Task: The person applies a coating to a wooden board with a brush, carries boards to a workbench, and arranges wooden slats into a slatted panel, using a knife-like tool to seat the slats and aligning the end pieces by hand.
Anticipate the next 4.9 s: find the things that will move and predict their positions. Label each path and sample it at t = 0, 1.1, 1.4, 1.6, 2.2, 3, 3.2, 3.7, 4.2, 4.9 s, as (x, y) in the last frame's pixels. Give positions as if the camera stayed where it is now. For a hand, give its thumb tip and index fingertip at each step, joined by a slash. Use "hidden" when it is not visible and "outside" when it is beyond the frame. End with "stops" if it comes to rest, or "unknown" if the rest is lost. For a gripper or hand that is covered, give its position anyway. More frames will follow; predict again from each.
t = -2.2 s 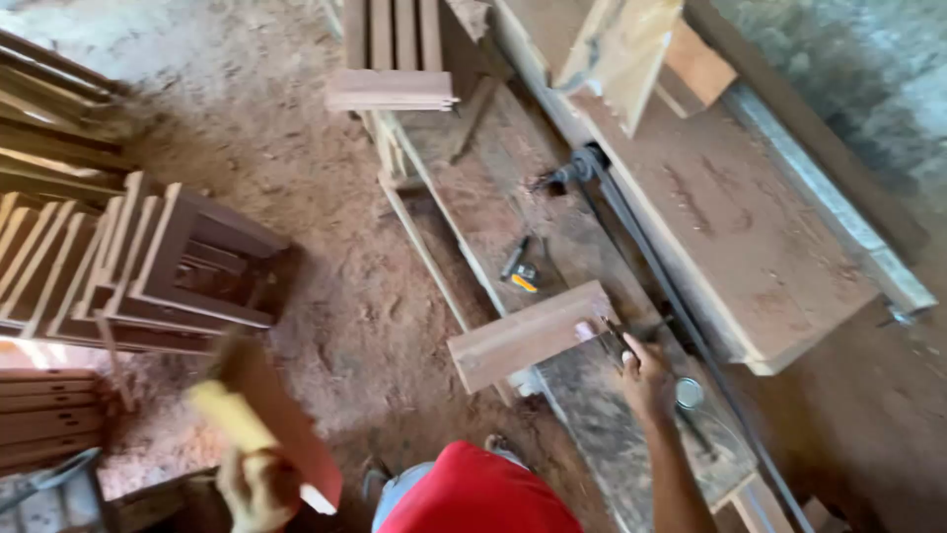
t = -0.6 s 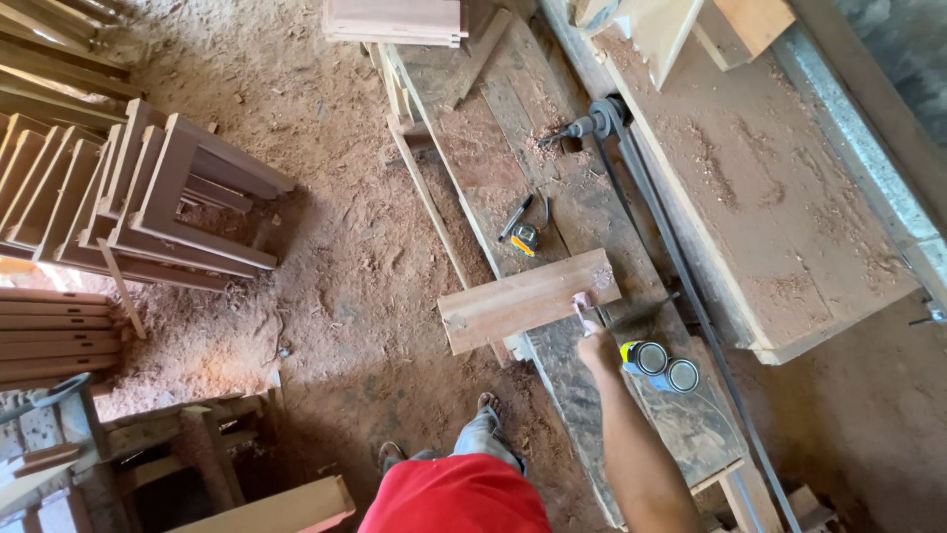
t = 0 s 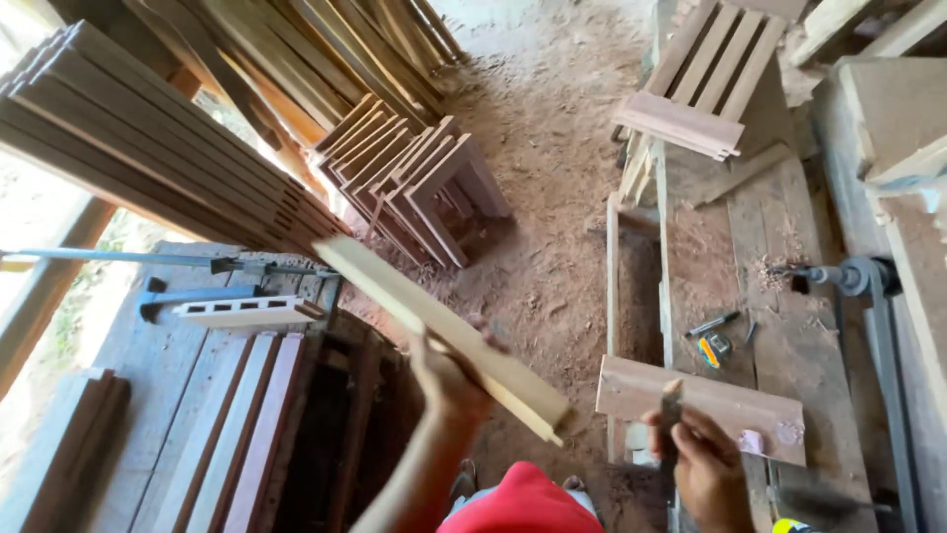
pale wooden slat with tenon ends: (441, 335) (537, 354) (546, 355) (548, 359) (535, 352) (538, 358) (546, 360) (526, 346) (535, 355) (530, 349)
long flat metal glue spreader blade: (669, 441) (686, 461) (676, 472) (700, 448) (700, 448) (680, 467) (682, 455) (703, 472) (683, 461) (696, 455)
left hand: (410, 316)/(452, 299) (522, 332)/(552, 337) (532, 336)/(561, 345) (536, 338)/(562, 344) (522, 335)/(547, 339) (525, 338)/(552, 345) (530, 339)/(559, 348) (512, 329)/(538, 334) (522, 334)/(546, 337) (516, 330)/(539, 328)
right hand: (681, 433)/(672, 408) (647, 456)/(648, 432) (628, 467)/(618, 442) (646, 445)/(642, 427) (651, 435)/(644, 420) (638, 465)/(635, 436) (635, 450)/(630, 428) (643, 452)/(637, 430) (635, 455)/(630, 431) (646, 448)/(643, 425)

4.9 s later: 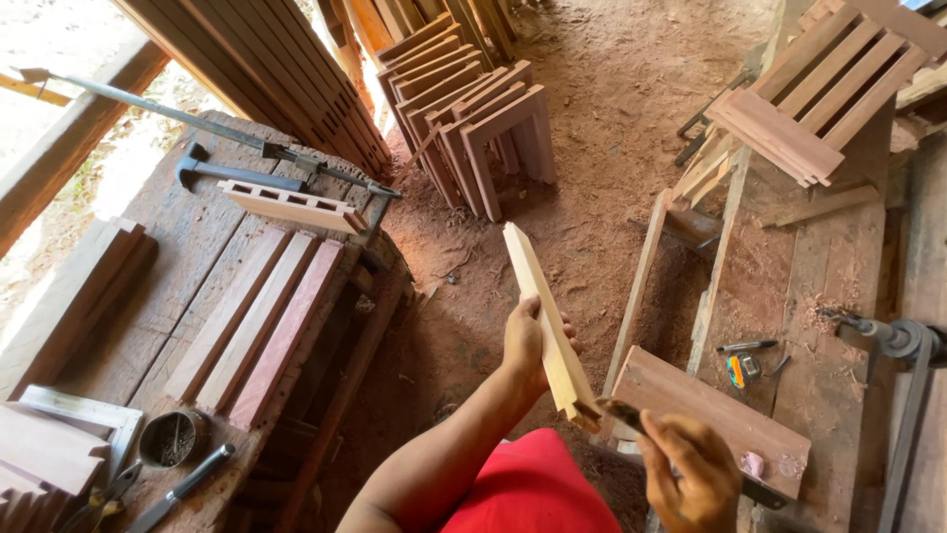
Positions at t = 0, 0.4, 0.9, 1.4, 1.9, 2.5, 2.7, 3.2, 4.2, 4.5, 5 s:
pale wooden slat with tenon ends: (546, 320) (527, 301) (522, 289) (528, 263) (533, 257) (562, 283) (564, 287) (561, 300) (564, 298) (570, 303) (551, 295)
long flat metal glue spreader blade: (692, 453) (678, 442) (630, 432) (647, 446) (657, 437) (654, 434) (655, 432) (701, 422) (673, 432) (674, 423) (682, 434)
left hand: (536, 298)/(558, 301) (516, 277)/(544, 287) (506, 271)/(550, 275) (510, 249)/(553, 250) (525, 228)/(548, 246) (573, 286)/(546, 255) (565, 274)/(575, 270) (557, 285)/(564, 281) (556, 282)/(567, 284) (564, 289)/(572, 290) (546, 281)/(549, 272)
right hand: (642, 437)/(648, 415) (669, 451)/(673, 428) (637, 454)/(644, 432) (636, 452)/(635, 426) (649, 440)/(647, 416) (639, 434)/(638, 406) (634, 432)/(632, 406) (648, 398)/(650, 381) (639, 419)/(633, 392) (629, 409)/(619, 392) (639, 414)/(633, 389)

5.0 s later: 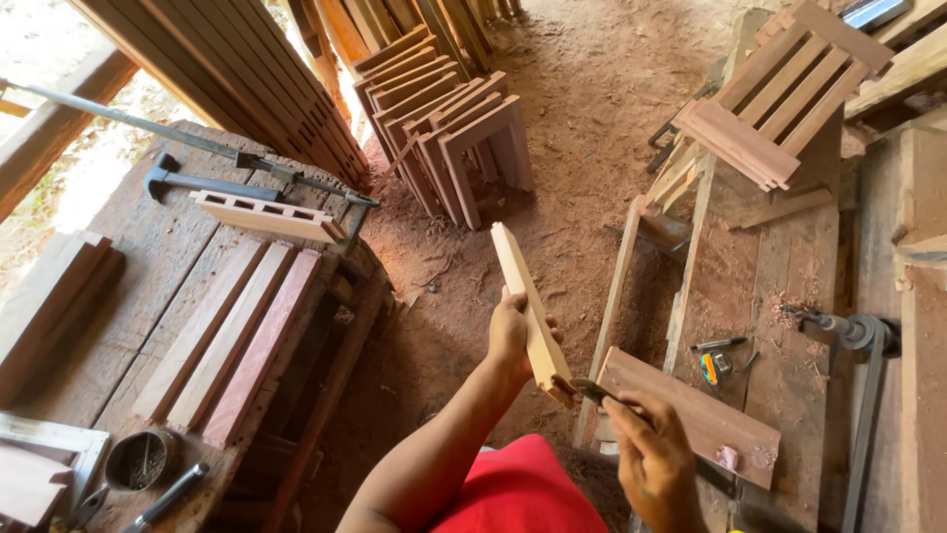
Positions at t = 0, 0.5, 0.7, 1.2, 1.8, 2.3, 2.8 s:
pale wooden slat with tenon ends: (528, 308) (523, 305) (534, 317) (545, 322) (530, 309) (462, 273) (450, 275)
long flat metal glue spreader blade: (658, 438) (687, 457) (649, 439) (686, 416) (619, 416) (585, 404) (585, 398)
left hand: (524, 295)/(525, 286) (515, 294)/(523, 290) (526, 300)/(535, 300) (537, 307)/(546, 309) (524, 283)/(543, 291) (488, 276)/(435, 254) (463, 269)/(422, 250)
right hand: (617, 421)/(611, 396) (629, 431)/(624, 407) (620, 433)/(617, 407) (623, 392)/(620, 373) (613, 425)/(614, 392) (569, 418)/(572, 381) (585, 413)/(594, 373)

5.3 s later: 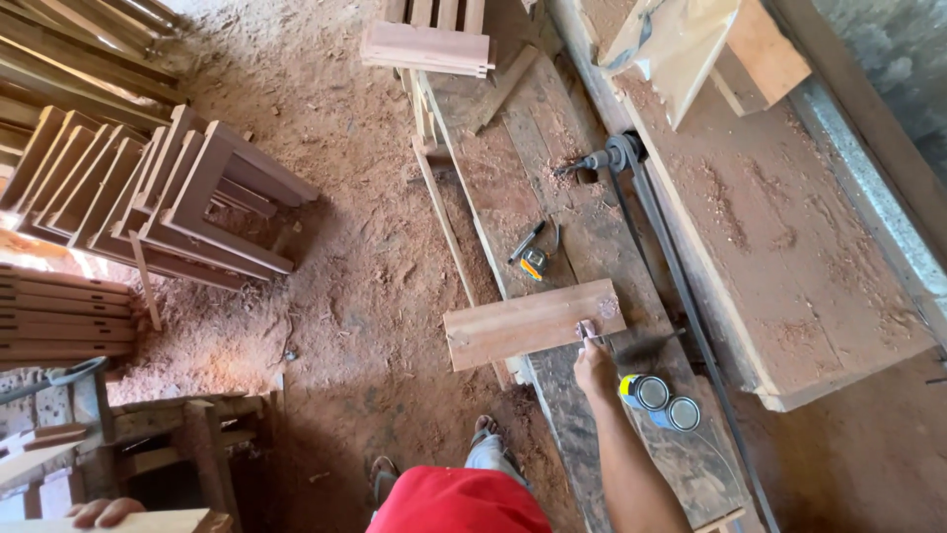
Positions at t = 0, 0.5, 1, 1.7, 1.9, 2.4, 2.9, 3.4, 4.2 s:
pale wooden slat with tenon ends: hidden hidden outside (252, 384) (269, 380) (166, 385) (263, 376) (316, 375) (314, 367)
long flat metal glue spreader blade: (590, 342) (579, 343) (573, 340) (455, 412) (472, 410) (492, 393) (480, 388) (483, 372) (484, 369)
right hand: (584, 352)/(584, 339) (577, 353)/(575, 340) (576, 336)/(568, 336) (433, 425)/(388, 422) (437, 422)/(394, 418) (451, 417)/(408, 407) (449, 400)/(422, 392) (448, 390)/(422, 390) (440, 382)/(412, 383)

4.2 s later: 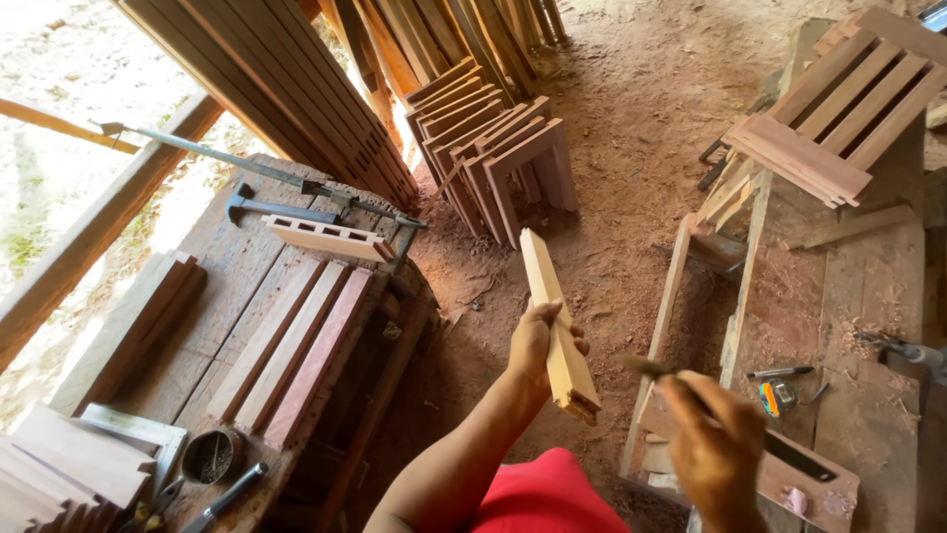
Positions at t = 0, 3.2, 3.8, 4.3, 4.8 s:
pale wooden slat with tenon ends: (555, 321) outside outside outside (248, 432)
left hand: (555, 307)/(561, 307) outside unknown
right hand: (672, 402)/(665, 385) (367, 272)/(368, 261) (359, 273)/(360, 237) (316, 276)/(313, 268) (352, 285)/(350, 274)

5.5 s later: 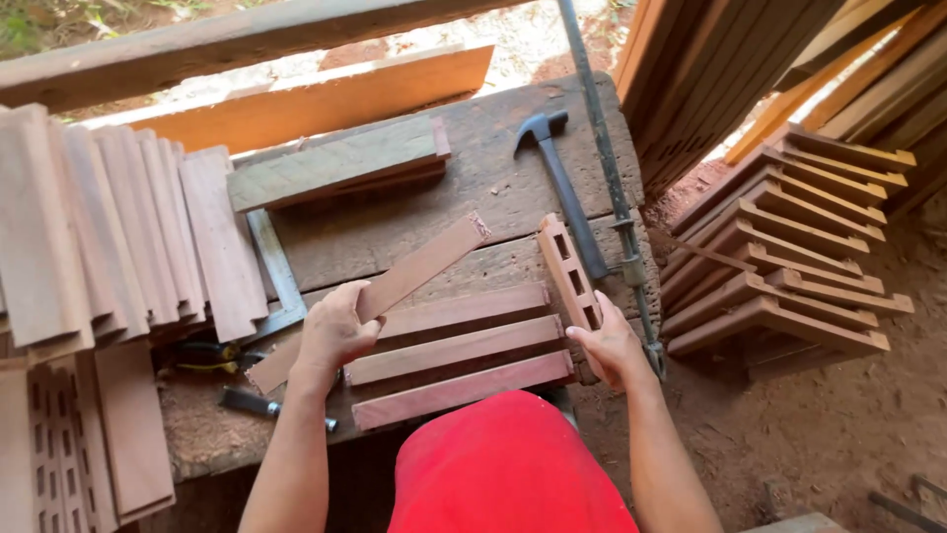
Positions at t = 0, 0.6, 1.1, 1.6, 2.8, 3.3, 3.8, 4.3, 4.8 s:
pale wooden slat with tenon ends: (373, 301) (324, 329) (395, 262) (418, 244) stops
claw hammer: (565, 192) (565, 192) (565, 192) (565, 192) (565, 192) (557, 174) (578, 118) stops
wooden end rail with four mortises: (571, 286) (570, 295) (570, 295) (570, 295) (570, 295) (570, 295) (570, 295) (570, 295) (595, 292)
left hand: (379, 326)/(369, 286) (278, 380)/(279, 333) (376, 299)/(372, 270) (428, 296)/(422, 269) (560, 179)/(569, 178) (542, 171)/(552, 163) (561, 128)/(556, 125) (568, 255)/(564, 253) (603, 308)/(597, 300)
right hand: (571, 332)/(599, 295) (617, 315)/(625, 305) unknown

